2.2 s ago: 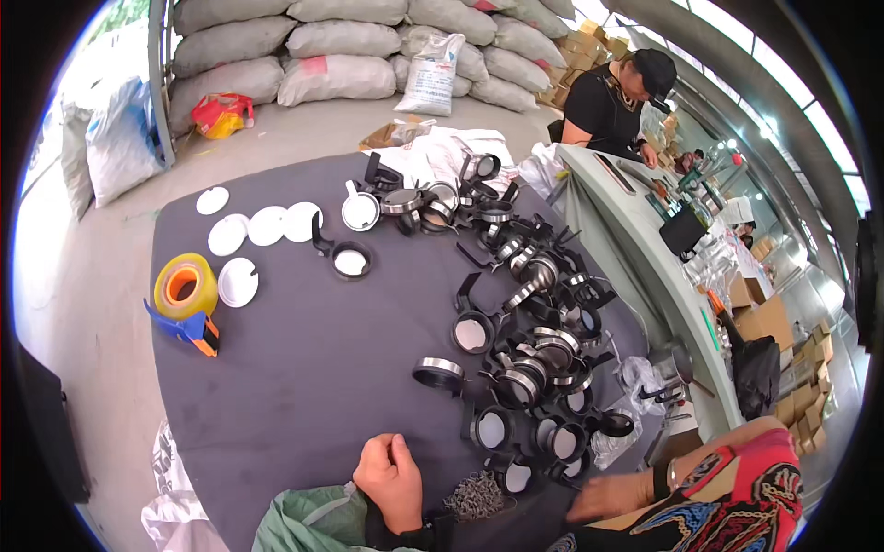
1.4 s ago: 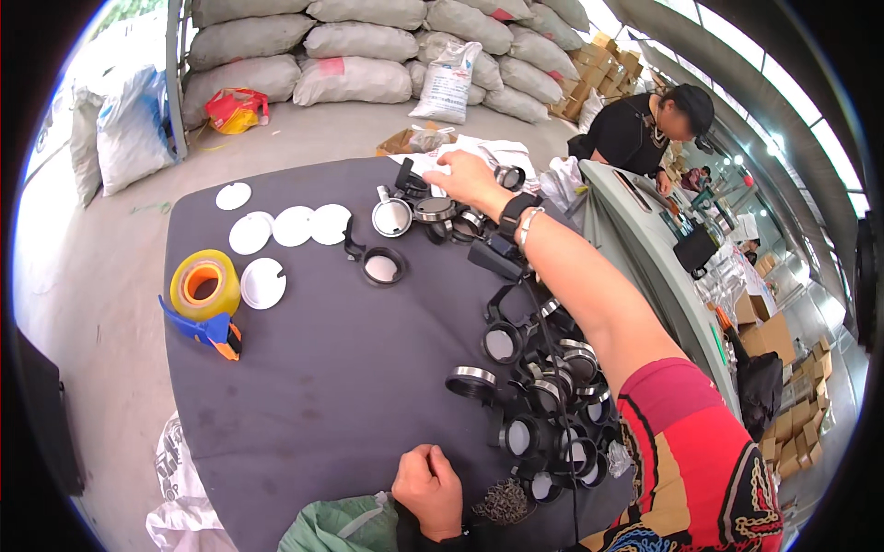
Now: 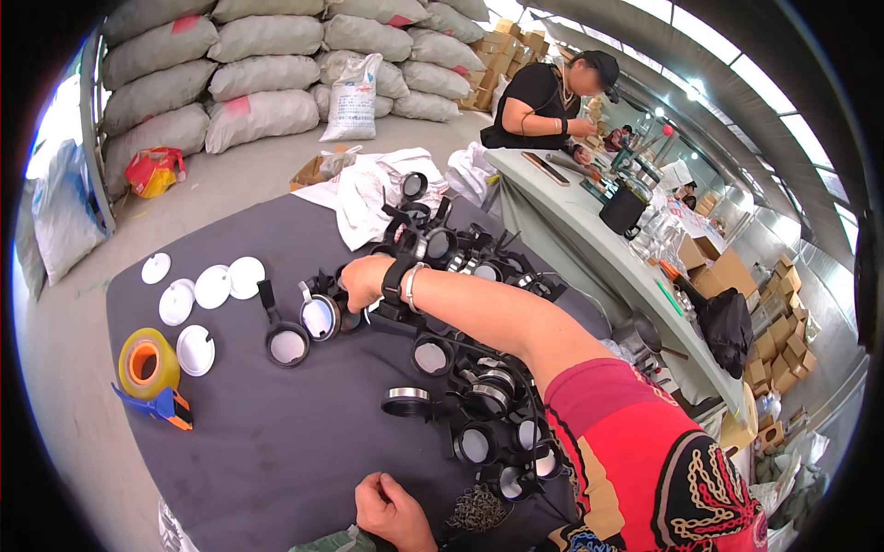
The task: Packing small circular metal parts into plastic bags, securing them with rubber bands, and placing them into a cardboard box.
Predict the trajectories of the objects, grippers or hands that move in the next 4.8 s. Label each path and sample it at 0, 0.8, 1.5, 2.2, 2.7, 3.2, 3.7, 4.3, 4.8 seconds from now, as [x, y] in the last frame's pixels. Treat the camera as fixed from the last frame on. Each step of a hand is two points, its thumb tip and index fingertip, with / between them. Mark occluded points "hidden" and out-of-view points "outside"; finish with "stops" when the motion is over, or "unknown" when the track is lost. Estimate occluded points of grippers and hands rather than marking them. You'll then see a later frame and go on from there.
round steel-topped lid with handle: [319, 316] [351, 379] [324, 400] stops
round black lid with handle: hidden [381, 264] [381, 264] [380, 265] [377, 305] [376, 333] stops
round black lid with handle: [413, 185] [413, 185] [413, 185] [413, 185] [383, 225] [379, 240] hidden hidden hidden
left hand: [384, 480]/[382, 481] [378, 479]/[379, 480] [383, 480]/[383, 480] [387, 480]/[383, 479] [387, 477]/[386, 476] [386, 479]/[380, 478] [380, 486]/[369, 483] [374, 479]/[353, 466] [387, 471]/[366, 460]
right hand: [359, 309]/[363, 297] [395, 363]/[399, 348] [402, 256]/[408, 250] [387, 236]/[393, 221] [403, 267]/[407, 261] [419, 276]/[412, 268] [360, 259]/[364, 247] [384, 285]/[390, 282] [284, 308]/[274, 281]

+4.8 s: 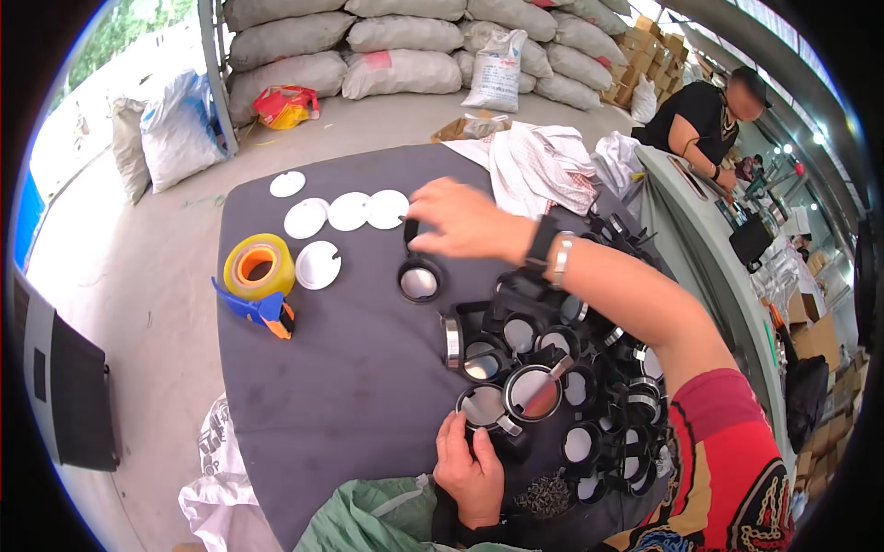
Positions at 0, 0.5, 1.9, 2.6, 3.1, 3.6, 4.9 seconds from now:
round black lid with handle: [418, 282] [496, 329] [455, 323] stops
left hand: [475, 433]/[459, 417] [475, 438]/[474, 432] [470, 440]/[470, 436] [471, 433]/[464, 427] [459, 433]/[454, 428] [457, 440]/[444, 438] [500, 510]/[484, 496]
right hand: [421, 248]/[415, 221] [476, 329]/[485, 307] [599, 243]/[587, 219] [601, 268]/[592, 256] [659, 441]/[661, 436] outside/[595, 549] outside/[616, 544]

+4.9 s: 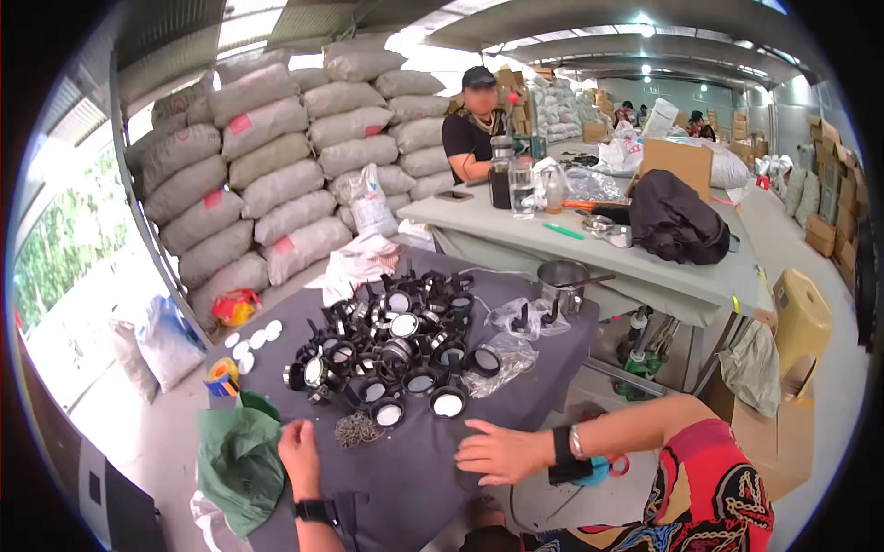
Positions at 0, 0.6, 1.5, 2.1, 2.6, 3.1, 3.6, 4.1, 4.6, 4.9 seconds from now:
left hand: [306, 426]/[306, 426] [338, 505]/[335, 504] [354, 520]/[349, 518] [335, 516]/[325, 508] [228, 467]/[178, 448] [223, 476]/[209, 468] [399, 451]/[389, 425] [505, 433]/[512, 400] [502, 428]/[512, 398] [509, 423]/[513, 402]
right hand: [484, 484]/[468, 471] [605, 508]/[607, 501] [550, 511]/[549, 509] [448, 476]/[454, 474] [430, 475]/[435, 472] [424, 481]/[428, 477] [454, 475]/[458, 472] [595, 478]/[595, 483] [529, 477]/[532, 478] [497, 442]/[496, 438]

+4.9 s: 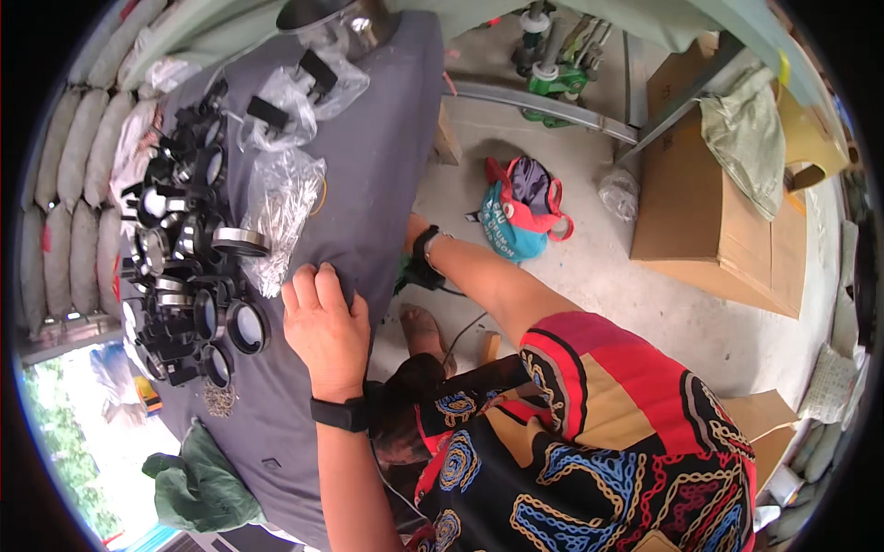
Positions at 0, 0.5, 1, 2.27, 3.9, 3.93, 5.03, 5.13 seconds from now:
bundle of white plastic bags: hidden hidden hidden hidden [356, 372] [351, 390] [327, 454] [329, 455]
green sack with clear plastic bags: [405, 261] [420, 238] [434, 217] [467, 194] [426, 231] stops
left hand: [340, 300]/[323, 274] [343, 310]/[324, 278] [337, 302]/[319, 274] [355, 312]/[333, 276] [326, 407]/[319, 375] [330, 420]/[321, 388] [335, 476]/[320, 462] [333, 477]/[318, 464]
right hand: [382, 239]/[379, 233] [395, 232]/[397, 228] [475, 217]/[471, 212] [391, 195]/[385, 190] [415, 379]/[372, 331] [406, 392]/[361, 347] [315, 431]/[290, 418] [314, 427]/[289, 415]

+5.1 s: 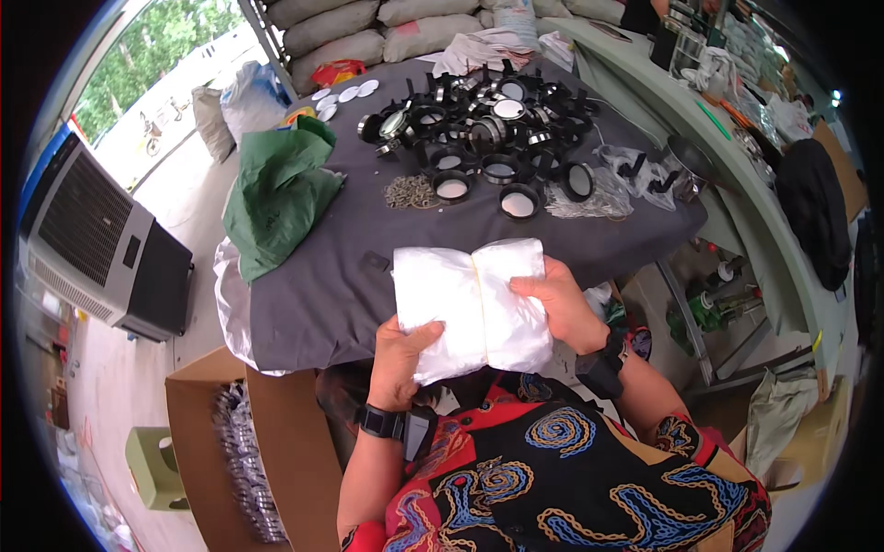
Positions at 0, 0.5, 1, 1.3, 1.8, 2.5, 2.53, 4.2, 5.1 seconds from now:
bundle of white plastic bags: [471, 309] [460, 302] [471, 285] [489, 289] [509, 264] [519, 292] [516, 295] [489, 252] [347, 260]
left hand: [442, 324]/[440, 305] [425, 322]/[425, 303] [433, 306]/[436, 282] [432, 298]/[433, 287] [495, 285]/[487, 281] [488, 320]/[504, 304] [486, 323]/[502, 307] [420, 258]/[422, 235] [315, 252]/[317, 251]
right hand: [511, 284]/[498, 260] [500, 280]/[488, 256] [496, 268]/[487, 253] [491, 288]/[483, 266] [530, 268]/[538, 262] [544, 274]/[545, 280] [540, 275]/[541, 282] [513, 293]/[502, 227] [373, 248]/[361, 230]

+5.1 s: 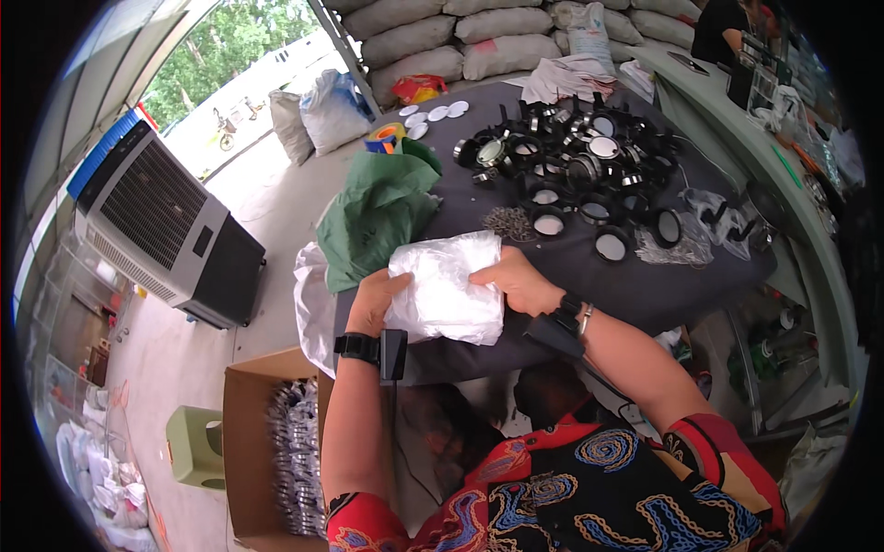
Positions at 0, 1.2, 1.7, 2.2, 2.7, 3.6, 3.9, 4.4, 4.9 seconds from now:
green woven sack: [376, 210] [320, 166] [360, 216] [375, 215] stops
bundle of white plastic bags: [445, 287] [401, 260] [414, 263] [423, 256] stops
round black lid with handle: [467, 152] [467, 152] [467, 152] [467, 152] [467, 152] [444, 126] [472, 158] [532, 322] [541, 300]
left hand: [410, 274]/[411, 272] [290, 181]/[301, 179] [337, 229]/[333, 223] [417, 296]/[419, 305] [446, 306]/[445, 311] [459, 324]/[456, 328] [439, 315]/[439, 322] outside [470, 286]/[476, 291]
right hand: [471, 277]/[460, 258] [425, 256]/[429, 241] [430, 257]/[434, 246] [492, 355]/[490, 374] [462, 199]/[491, 200] [447, 140]/[448, 141] [488, 184]/[486, 168] [540, 347]/[541, 327] [569, 321]/[568, 313]

